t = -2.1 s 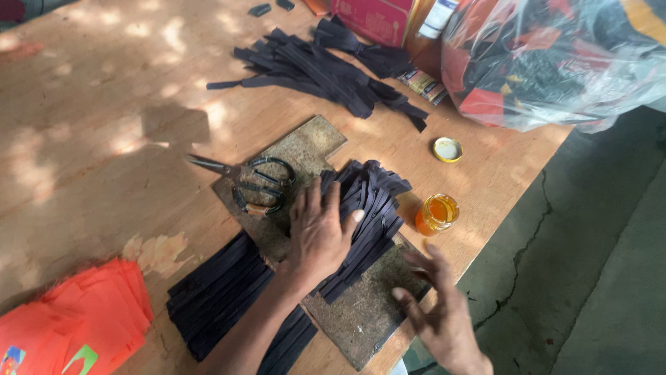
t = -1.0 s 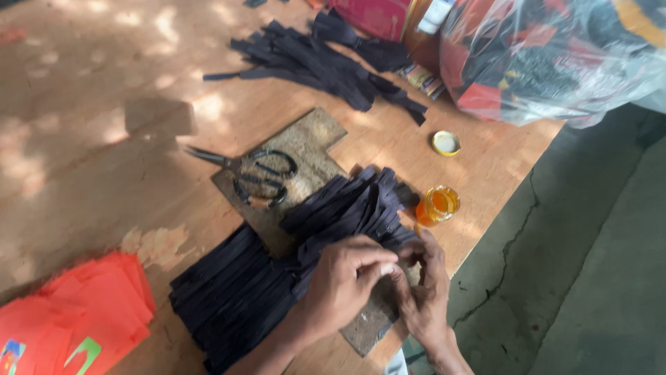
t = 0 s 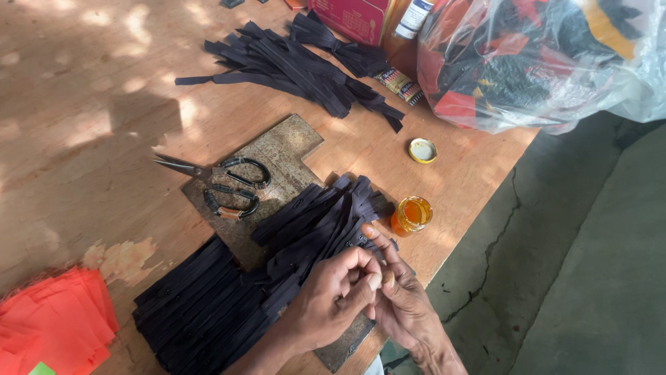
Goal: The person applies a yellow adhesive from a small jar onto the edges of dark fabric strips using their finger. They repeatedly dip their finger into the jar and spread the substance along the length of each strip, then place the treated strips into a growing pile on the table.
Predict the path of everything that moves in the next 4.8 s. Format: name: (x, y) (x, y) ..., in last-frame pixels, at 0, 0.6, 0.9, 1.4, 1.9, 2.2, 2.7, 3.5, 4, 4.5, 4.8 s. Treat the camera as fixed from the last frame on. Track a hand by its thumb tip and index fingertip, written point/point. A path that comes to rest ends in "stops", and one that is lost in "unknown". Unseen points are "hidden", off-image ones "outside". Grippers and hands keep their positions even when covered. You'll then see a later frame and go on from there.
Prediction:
left hand: (380, 279)/(378, 282) (378, 278)/(370, 271) (377, 285)/(366, 280) (372, 292)/(361, 283) (353, 284)/(360, 267) (366, 278)/(360, 275) (361, 276)/(365, 269) (368, 278)/(367, 274) (375, 269)/(365, 271) (348, 254)/(328, 279) (335, 232)/(338, 229)
right hand: (387, 277)/(365, 241) (380, 276)/(372, 228) (381, 280)/(363, 230) (377, 286)/(364, 229) (386, 278)/(369, 227) (375, 277)/(367, 226) (380, 279)/(363, 225) (384, 280)/(361, 227) (381, 271)/(355, 226) (396, 251)/(400, 206) (430, 223)/(456, 189)

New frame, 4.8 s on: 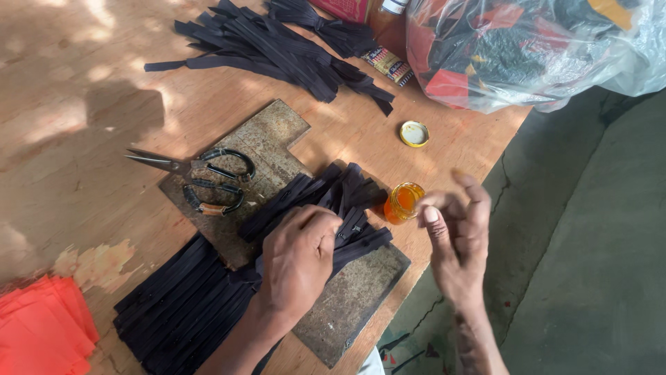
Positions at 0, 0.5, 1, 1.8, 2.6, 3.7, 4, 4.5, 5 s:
small glass jar of yellow adhesive: (404, 203) (404, 203) (403, 207) (404, 217) (390, 240) (373, 223) stops
single dark zipper strip: hidden hidden hidden (344, 243) (336, 259) (374, 288) (385, 288) (388, 284) (381, 288)
left hand: (330, 226)/(333, 222) (341, 242)/(338, 226) (351, 258)/(349, 237) (346, 234)/(345, 220) (336, 261)/(345, 243) (370, 285)/(379, 277) (380, 284)/(389, 278) (386, 285)/(393, 272) (375, 294)/(370, 274)
right hand: (428, 213)/(455, 178) (396, 225)/(457, 165) (392, 230)/(435, 172) (393, 234)/(428, 180) (385, 262)/(416, 202) (427, 265)/(441, 224) (423, 286)/(431, 247) (427, 291)/(434, 251) (417, 292)/(424, 248)

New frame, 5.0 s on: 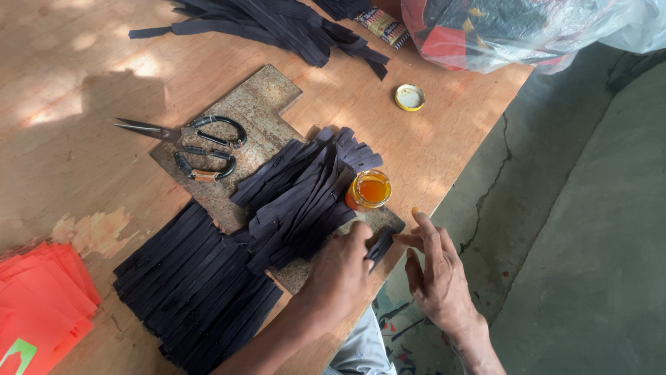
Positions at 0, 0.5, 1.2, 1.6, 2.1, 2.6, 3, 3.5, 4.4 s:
single dark zipper strip: (376, 253) (362, 267) (362, 267) (359, 264) (364, 261) (372, 250) (371, 250) (363, 263) (361, 265)
left hand: (369, 260)/(365, 240) (351, 287)/(339, 256) (350, 292)/(342, 258) (337, 304)/(361, 272) (359, 258)/(364, 231) (366, 267)/(379, 236) (365, 270)/(367, 244) (356, 243)/(364, 235) (366, 251)/(368, 244)
right hand: (411, 257)/(418, 212) (403, 254)/(415, 208) (387, 244)/(420, 200) (402, 221)/(435, 185) (392, 232)/(372, 184) (389, 218)/(367, 182) (399, 231)/(381, 184) (404, 236)/(382, 192) (429, 291)/(457, 238)

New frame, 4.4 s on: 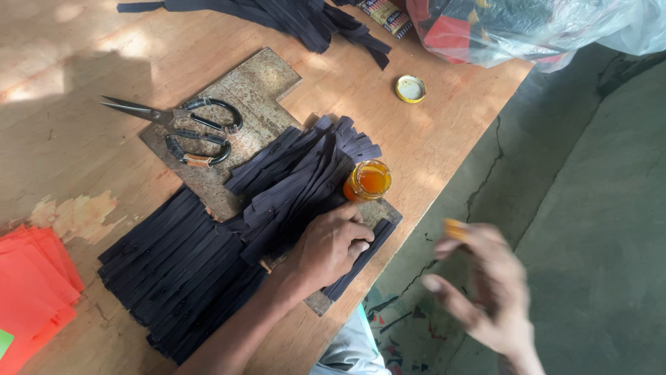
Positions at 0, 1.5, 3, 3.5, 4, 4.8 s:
left hand: (366, 245)/(368, 238) (369, 243)/(371, 240) (362, 236)/(371, 225) (365, 237)/(363, 234) (358, 237)/(363, 236) (328, 259)/(335, 252)
right hand: (432, 287)/(465, 235) (374, 305)/(396, 235) (363, 348)/(340, 305) (388, 301)/(376, 261) (393, 316)/(389, 279) (408, 243)/(430, 209)

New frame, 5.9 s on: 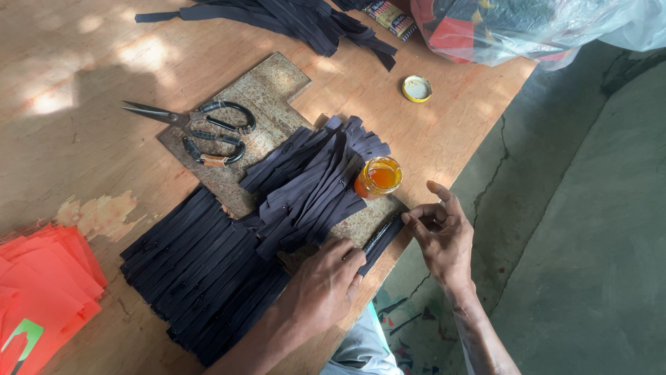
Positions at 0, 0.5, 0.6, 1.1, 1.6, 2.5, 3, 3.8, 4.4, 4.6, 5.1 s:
left hand: (358, 279)/(357, 258) (360, 278)/(359, 255) (358, 280)/(357, 261) (354, 271)/(357, 260) (354, 270)/(358, 258) (351, 265)/(355, 261) (353, 266)/(353, 265) (348, 268)/(352, 265) (342, 264)/(353, 259) stops
right hand: (406, 220)/(429, 186) (406, 220)/(437, 185) (407, 219)/(441, 184) (402, 230)/(390, 182) (392, 206)/(369, 178) (429, 255)/(435, 218) (397, 285)/(411, 219) (388, 290)/(408, 225) (376, 310)/(377, 260) (386, 307)/(375, 264) (401, 318)/(366, 279)

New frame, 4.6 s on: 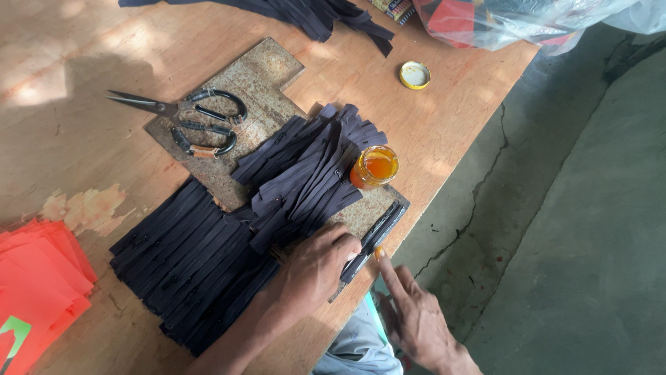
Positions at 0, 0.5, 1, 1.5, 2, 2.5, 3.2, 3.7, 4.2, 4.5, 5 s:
single dark zipper strip: (373, 243) (374, 243) (376, 243) (375, 244) (376, 243) (377, 244) (373, 246) (390, 248) (273, 264) (224, 300) (239, 306)
left hand: (341, 254)/(354, 245) (343, 256)/(353, 251) (347, 263)/(351, 256) (351, 257)/(351, 257) (349, 258)/(351, 257) (358, 254)/(352, 256) (351, 263)/(352, 261) (345, 280)/(353, 261) (202, 342)/(215, 318) (158, 361)/(179, 333) (196, 364)/(213, 342)
right hand: (385, 302)/(374, 259) (400, 313)/(364, 274) (384, 315)/(355, 282) (422, 261)/(418, 220) (406, 311)/(365, 275) (439, 226)/(446, 182) (410, 221)/(431, 178) (443, 221)/(457, 171) (345, 230)/(351, 165) (275, 264)/(279, 207) (273, 272)/(275, 220)

